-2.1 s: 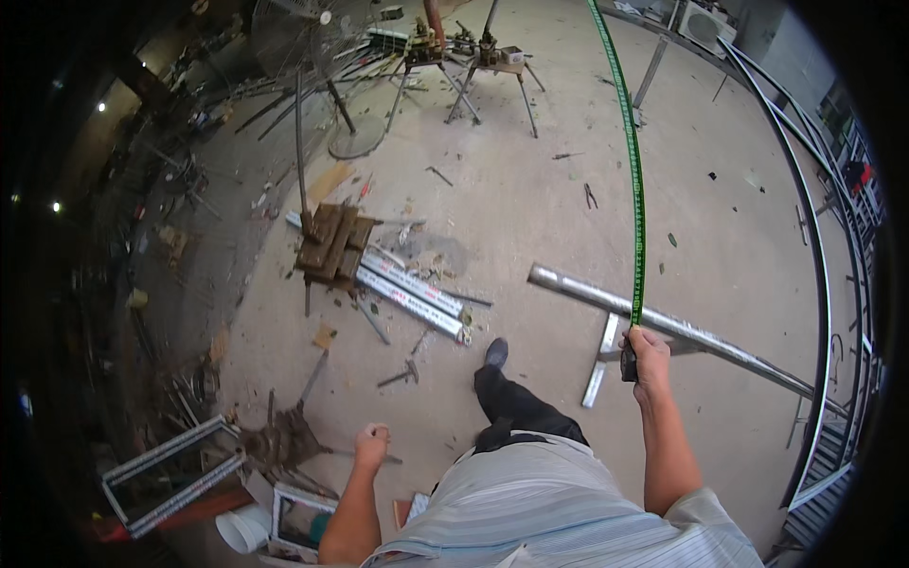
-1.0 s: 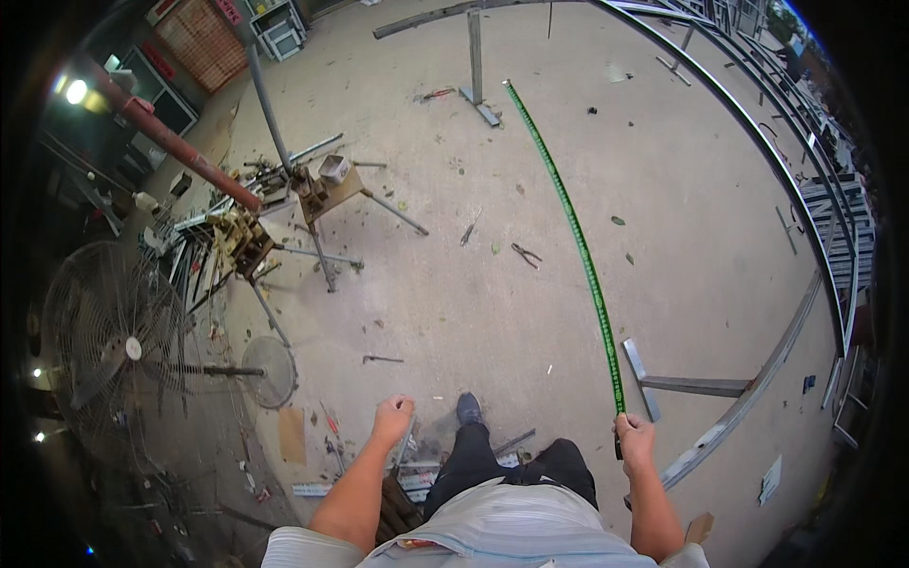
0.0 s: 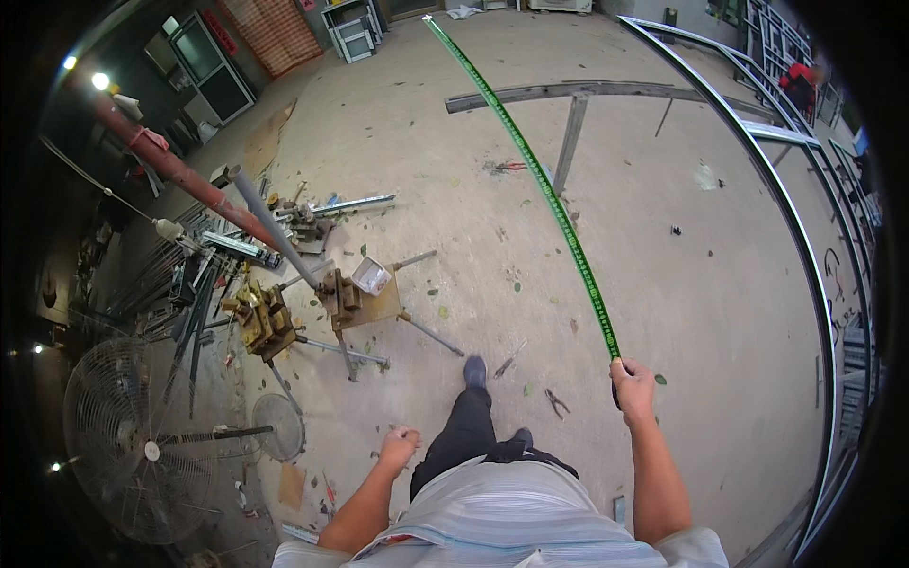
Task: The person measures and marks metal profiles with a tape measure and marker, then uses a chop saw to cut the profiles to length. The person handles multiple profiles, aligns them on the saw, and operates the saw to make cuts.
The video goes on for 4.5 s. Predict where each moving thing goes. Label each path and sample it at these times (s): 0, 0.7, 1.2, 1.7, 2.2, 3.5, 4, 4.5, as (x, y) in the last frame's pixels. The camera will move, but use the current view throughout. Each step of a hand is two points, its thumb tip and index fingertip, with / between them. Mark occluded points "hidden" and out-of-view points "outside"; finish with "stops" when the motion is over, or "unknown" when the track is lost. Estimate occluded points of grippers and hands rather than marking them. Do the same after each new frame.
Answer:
green tape measure: (558, 213) (465, 114) (396, 69) (379, 78) (350, 91) (279, 96) (248, 115) (217, 124)
left hand: (416, 432)/(419, 435) (403, 239)/(408, 246) (400, 266)/(405, 276) (334, 184)/(338, 190) (335, 176)/(338, 187) (255, 139)/(259, 140) (266, 157)/(271, 156) (226, 141)/(231, 142)
right hand: (617, 361)/(613, 373) (550, 194)/(552, 207) (483, 89)/(489, 96) (447, 95)/(454, 100) (410, 88)/(416, 93) (320, 76)/(322, 77) (284, 90)/(287, 90) (247, 101)/(248, 99)

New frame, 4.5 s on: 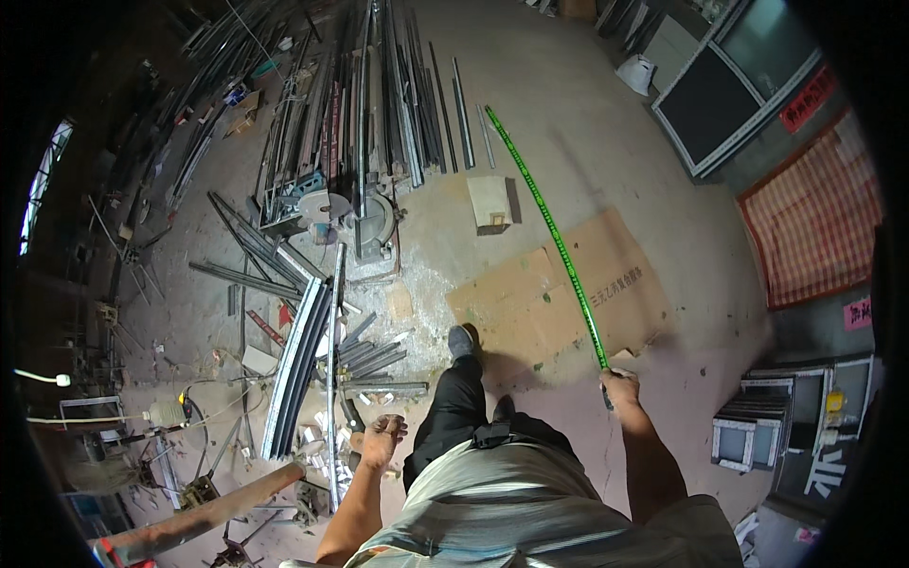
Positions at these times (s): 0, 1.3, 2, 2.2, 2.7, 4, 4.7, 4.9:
green tape measure: (560, 246) (409, 93) (372, 98) (349, 110) (350, 158) (413, 235) (422, 247) (423, 251)
left hand: (397, 418)/(403, 423) (392, 328)/(390, 337) (330, 222)/(337, 230) (344, 228)/(352, 239) (394, 180)/(403, 190) (385, 201)/(382, 206) (402, 202)/(398, 207) (401, 201)/(397, 207)
right hand: (603, 370)/(602, 380) (484, 138)/(488, 146) (450, 118)/(456, 125) (435, 110)/(443, 114) (402, 113)/(406, 114) (417, 203)/(419, 203) (434, 213)/(436, 214) (433, 216)/(437, 215)

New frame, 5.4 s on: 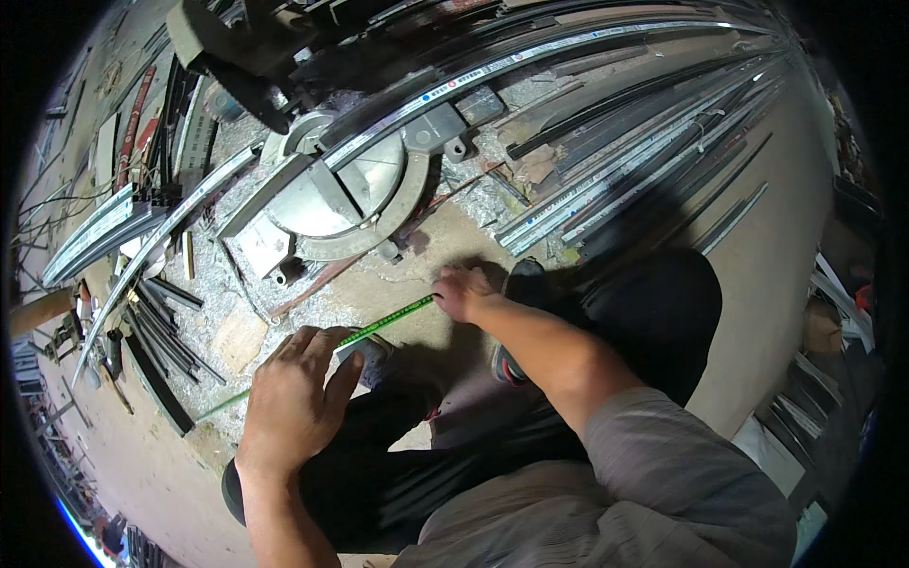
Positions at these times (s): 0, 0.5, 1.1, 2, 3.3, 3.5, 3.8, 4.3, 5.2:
green tape measure: (362, 334) (350, 336) (371, 322) (439, 387) stops
medium-length silver metal profile: (724, 247) (724, 247) (724, 247) (724, 247) (724, 247) (724, 247) (724, 247) (724, 247) (708, 273)
dark gray metal profile: (707, 260) (707, 260) (707, 260) (707, 260) (675, 263) stops
left hand: (354, 361)/(342, 339) (348, 361)/(338, 342) (348, 342)/(340, 324) (275, 315)/(274, 311) (180, 339)/(189, 336) stops
right hand: (436, 299)/(441, 296) (426, 292)/(426, 289) (437, 280)/(436, 275) (666, 247)/(662, 250) (563, 318)/(581, 331) (565, 320)/(584, 333) (562, 317)/(575, 332) (557, 314)/(560, 320) (575, 324)/(573, 331)

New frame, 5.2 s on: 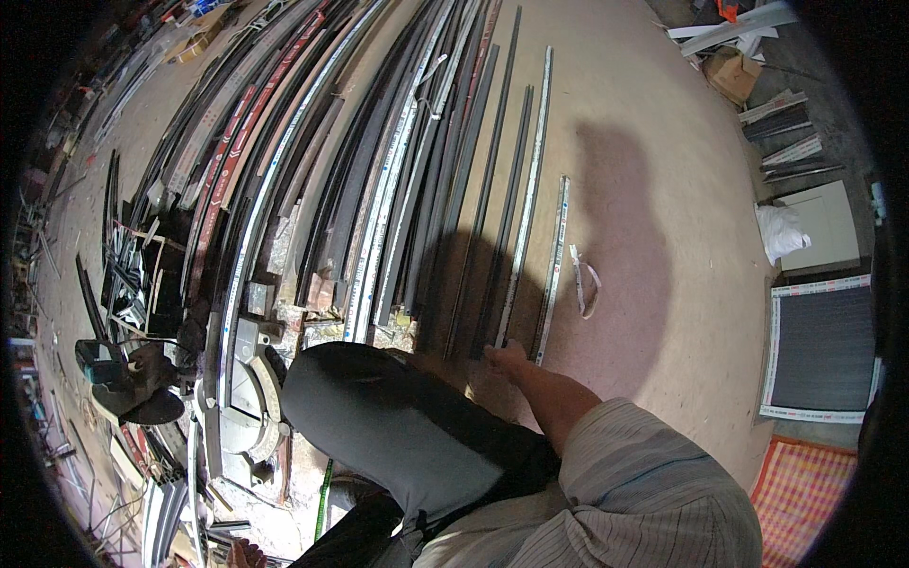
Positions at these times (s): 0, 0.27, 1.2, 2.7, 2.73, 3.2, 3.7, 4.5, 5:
right hand: (486, 346)/(496, 349) (485, 352)/(505, 346) (492, 357)/(509, 355) (528, 360)/(540, 362) (525, 360)/(537, 361) (517, 349)/(528, 345) (475, 326)/(497, 320) (480, 338)/(504, 326) (466, 302)/(478, 301)

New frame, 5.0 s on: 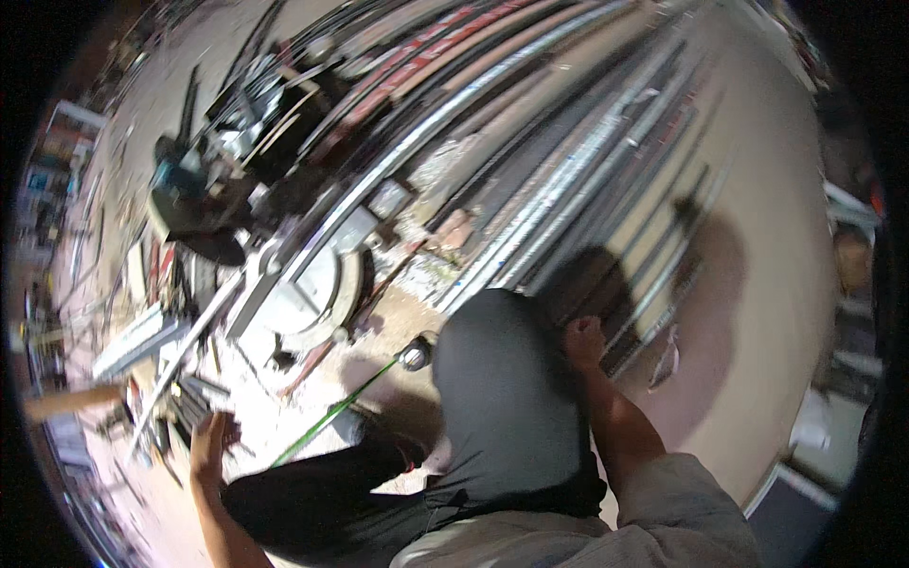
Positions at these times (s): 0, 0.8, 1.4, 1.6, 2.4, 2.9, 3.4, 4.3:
long metal profile with white printed film: (419, 139) (419, 139) (420, 152) (424, 151) (434, 137) (443, 137) (412, 195) (296, 284)
left hand: (216, 411)/(231, 420) (220, 412)/(235, 421) (212, 428)/(232, 436) (211, 431)/(231, 438) (295, 392)/(312, 395) (307, 381)/(326, 385) (273, 361)/(300, 348) (257, 368)/(268, 347)
right hand: (571, 318)/(579, 322) (444, 159)/(452, 167) (432, 134)/(434, 146) (436, 133)/(437, 140) (435, 119)/(435, 128) (437, 119)/(441, 125) (410, 171)/(418, 177) (371, 206)/(384, 209)

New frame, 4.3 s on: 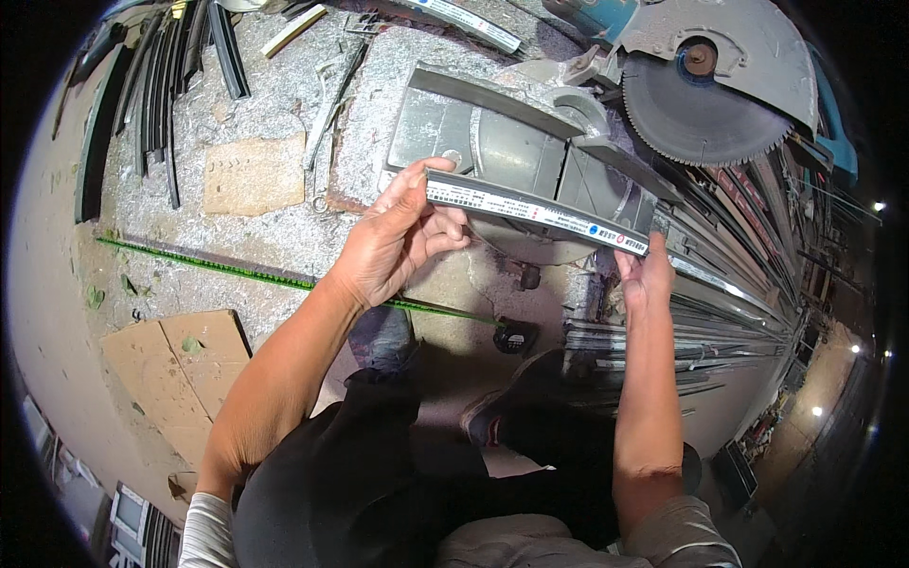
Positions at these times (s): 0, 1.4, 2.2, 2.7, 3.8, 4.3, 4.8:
long metal profile with white printed film: (639, 247) (607, 252) (605, 254) (592, 245) (576, 206) (417, 152) (364, 134)
left hand: (414, 174)/(451, 164) (418, 184)/(459, 184) (417, 193)/(456, 193) (390, 181)/(441, 179) (175, 144)/(201, 129) (190, 140)/(215, 137) (282, 121)/(290, 144)
right hand: (655, 229)/(644, 232) (598, 259)/(615, 227) (598, 263)/(611, 235) (596, 256)/(604, 228) (447, 193)/(475, 153) (493, 193)/(506, 162) (403, 166)/(414, 128)

